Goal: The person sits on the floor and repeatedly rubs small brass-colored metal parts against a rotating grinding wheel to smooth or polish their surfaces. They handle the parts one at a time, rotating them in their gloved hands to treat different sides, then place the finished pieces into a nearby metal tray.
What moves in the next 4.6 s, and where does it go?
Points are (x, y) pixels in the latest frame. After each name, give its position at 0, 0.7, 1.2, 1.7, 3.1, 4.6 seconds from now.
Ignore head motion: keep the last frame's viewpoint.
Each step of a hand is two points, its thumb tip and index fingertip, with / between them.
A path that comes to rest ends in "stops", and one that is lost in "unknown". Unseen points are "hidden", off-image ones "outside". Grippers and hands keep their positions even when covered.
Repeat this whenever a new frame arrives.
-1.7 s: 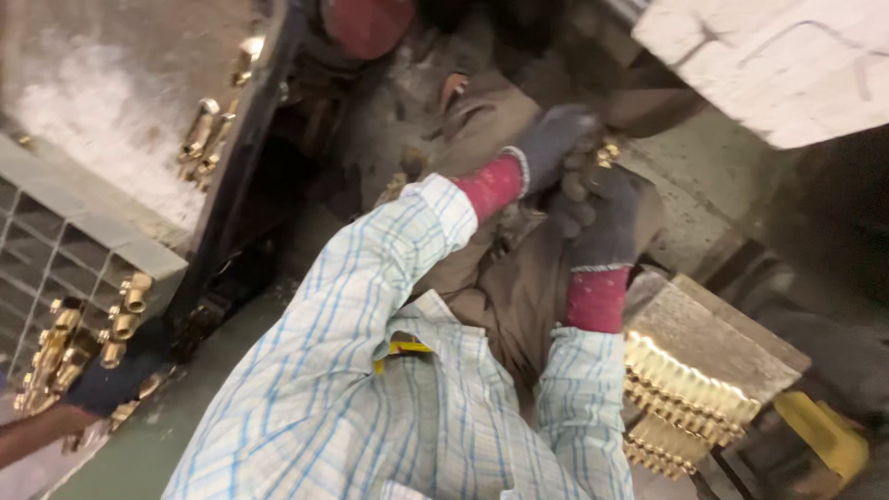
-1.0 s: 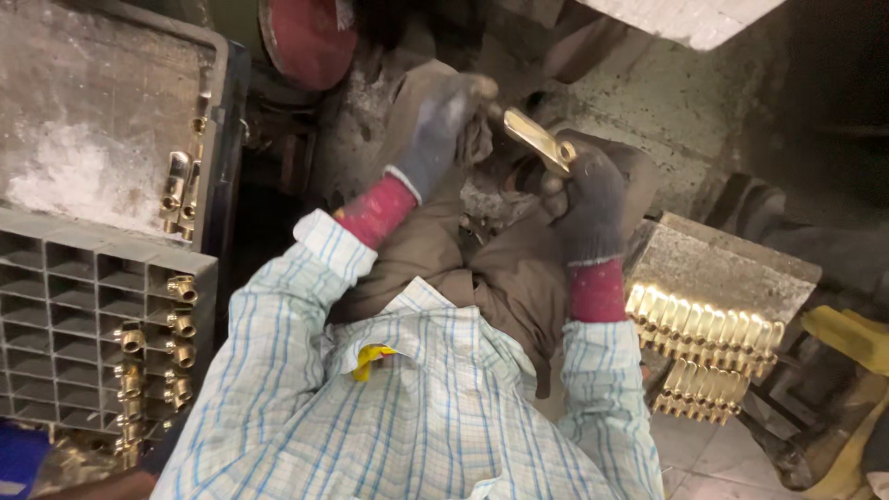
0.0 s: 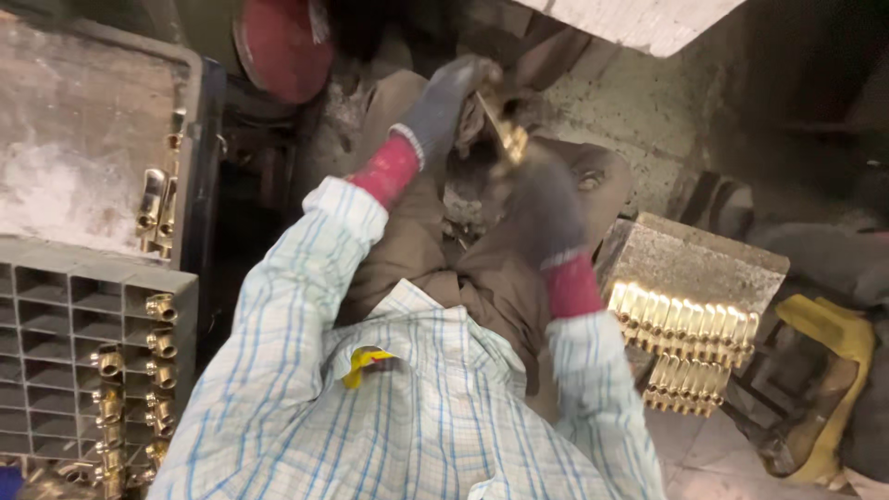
brass valve body: (501, 125) (309, 129) (219, 180) (154, 217) stops
reddish-brown polishing compound bar: hidden hidden hidden hidden (670, 378) (640, 271)
left hand: (482, 62)/(497, 75) (325, 172)/(314, 155) (162, 121)/(149, 106) unknown
right hand: (498, 175)/(499, 158) (398, 228)/(404, 189) (467, 221)/(468, 204) (464, 220)/(465, 203) (656, 371)/(685, 397) (646, 284)/(674, 260)

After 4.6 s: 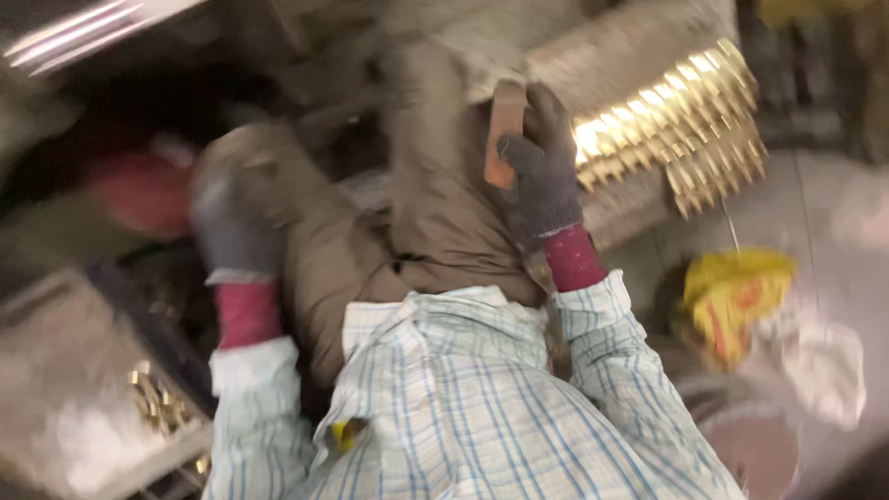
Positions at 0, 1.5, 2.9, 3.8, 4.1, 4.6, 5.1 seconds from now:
brass valve body: (583, 149) (583, 149) (331, 73) (350, 111) (408, 173) (377, 76) (352, 53)
reddish-brown polishing compound bar: (504, 133) (633, 233) (631, 226) stops
left hand: (239, 156)/(248, 136) (289, 200)/(256, 175) (250, 59)/(277, 70) (303, 135)/(315, 130) (286, 172)/(318, 159) (329, 107)/(341, 100) (310, 73)/(327, 83)
right hand: (514, 142)/(528, 97) (592, 196)/(619, 178) (367, 73)/(361, 79) (365, 128)/(373, 114) (392, 183)/(371, 169) (388, 45)/(385, 56) (355, 13)/(357, 29)

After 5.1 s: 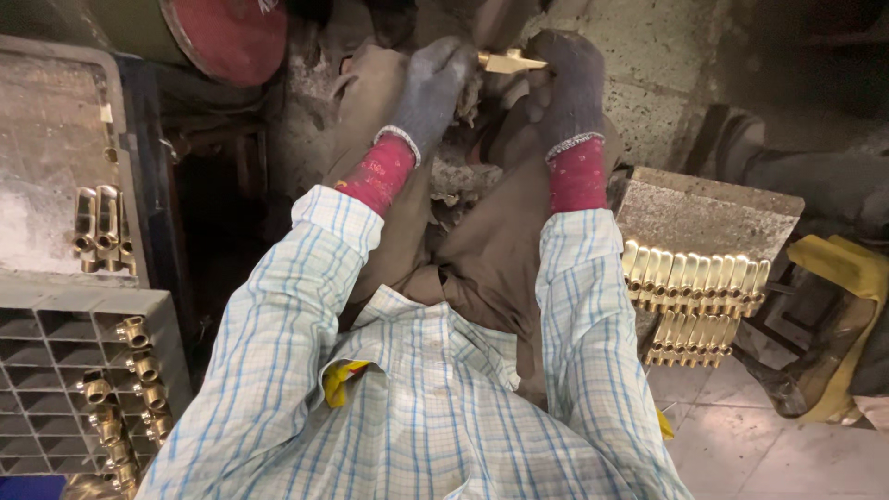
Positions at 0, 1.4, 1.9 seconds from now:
brass valve body: (508, 61) (505, 89) (502, 88)
left hand: (469, 55)/(475, 73) (461, 56)/(478, 68) (455, 45)/(480, 52)
right hand: (547, 37)/(538, 50) (474, 103)/(476, 97) (461, 89)/(462, 83)

